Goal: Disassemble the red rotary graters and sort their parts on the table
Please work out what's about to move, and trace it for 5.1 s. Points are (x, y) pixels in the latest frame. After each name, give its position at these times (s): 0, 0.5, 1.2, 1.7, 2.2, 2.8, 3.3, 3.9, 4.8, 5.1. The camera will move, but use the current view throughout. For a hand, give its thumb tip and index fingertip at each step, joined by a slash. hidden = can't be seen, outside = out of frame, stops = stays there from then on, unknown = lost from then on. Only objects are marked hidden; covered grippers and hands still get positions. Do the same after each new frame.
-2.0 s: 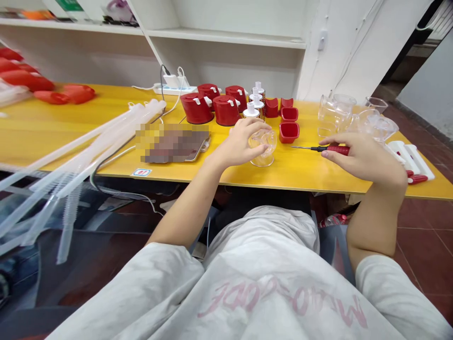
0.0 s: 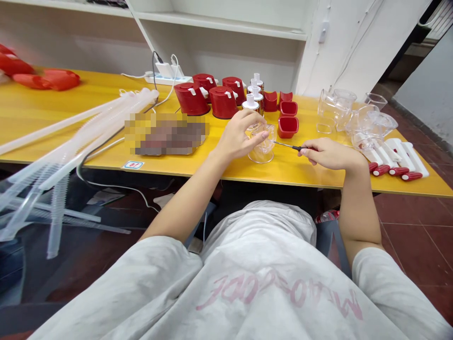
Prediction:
left hand: (270, 133)/(266, 127) (267, 127)/(267, 127) (269, 126)/(265, 126) (270, 123)/(265, 127) (262, 114)/(262, 129) stops
right hand: (300, 152)/(305, 160) (299, 156)/(308, 160) (300, 147)/(310, 156) (300, 147)/(308, 158) (295, 147)/(295, 153) (299, 145)/(304, 154) (301, 147)/(295, 151) (302, 145)/(297, 148) (301, 150)/(298, 146) (300, 142)/(308, 154)

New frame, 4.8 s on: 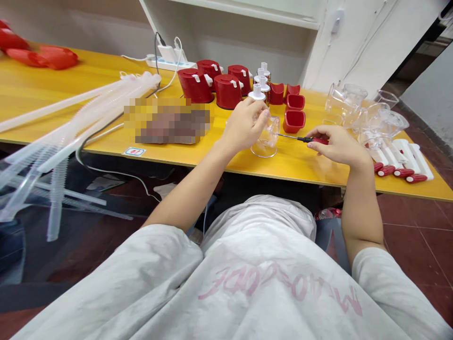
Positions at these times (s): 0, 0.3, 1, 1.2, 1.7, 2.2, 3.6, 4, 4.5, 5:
right hand: (306, 145)/(303, 142) (305, 137)/(313, 151) (307, 141)/(305, 146) (306, 144)/(305, 139) (307, 140)/(304, 141) (305, 140)/(304, 141) (301, 143)/(299, 150) (300, 146)/(300, 147) (304, 141)/(296, 143) (301, 142)/(296, 139)

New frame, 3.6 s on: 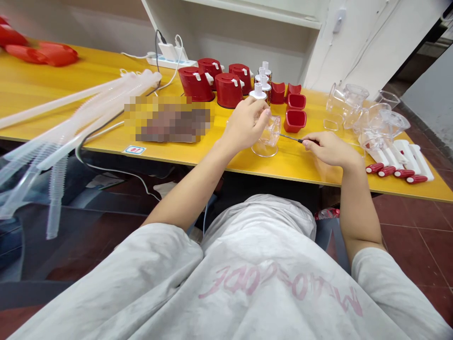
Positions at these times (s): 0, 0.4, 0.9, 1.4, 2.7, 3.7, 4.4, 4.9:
red-handled screwdriver: (302, 142) (302, 141) (303, 140) (302, 140) (302, 140) (298, 141) (316, 137) (310, 139)
left hand: (272, 109)/(267, 119) (273, 109)/(268, 118) (272, 108)/(268, 118) (273, 108)/(269, 118) (273, 108)/(269, 118) (273, 109)/(270, 118) (271, 107)/(270, 117) (264, 124)/(271, 118)
right hand: (302, 143)/(300, 149) (300, 146)/(301, 147) (304, 141)/(297, 143) (302, 141)/(297, 139) (301, 145)/(297, 140) (297, 139)/(293, 147) (312, 146)/(303, 139) (310, 150)/(304, 137)

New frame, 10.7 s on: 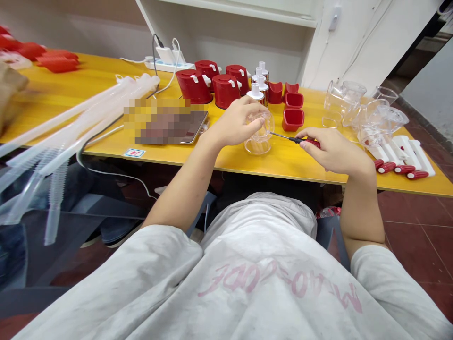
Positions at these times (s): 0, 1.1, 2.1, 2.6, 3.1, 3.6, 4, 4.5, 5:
right hand: (297, 144)/(291, 144) (303, 141)/(294, 138) (303, 147)/(293, 137) (299, 137)/(293, 135) (298, 145)/(291, 132) (302, 145)/(292, 132) (298, 143)/(292, 144) (299, 138)/(304, 154) (302, 150)/(302, 146)

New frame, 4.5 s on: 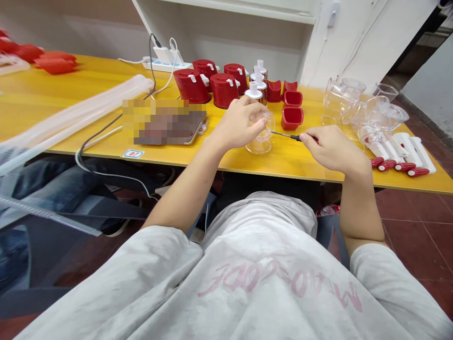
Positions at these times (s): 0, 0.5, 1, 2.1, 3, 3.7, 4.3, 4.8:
right hand: (298, 137)/(303, 152) (302, 149)/(301, 144) (301, 145)/(303, 147) (302, 139)/(302, 146) (303, 143)/(304, 149) (302, 141)/(303, 147) (303, 149)/(305, 140) (299, 142)/(301, 141)

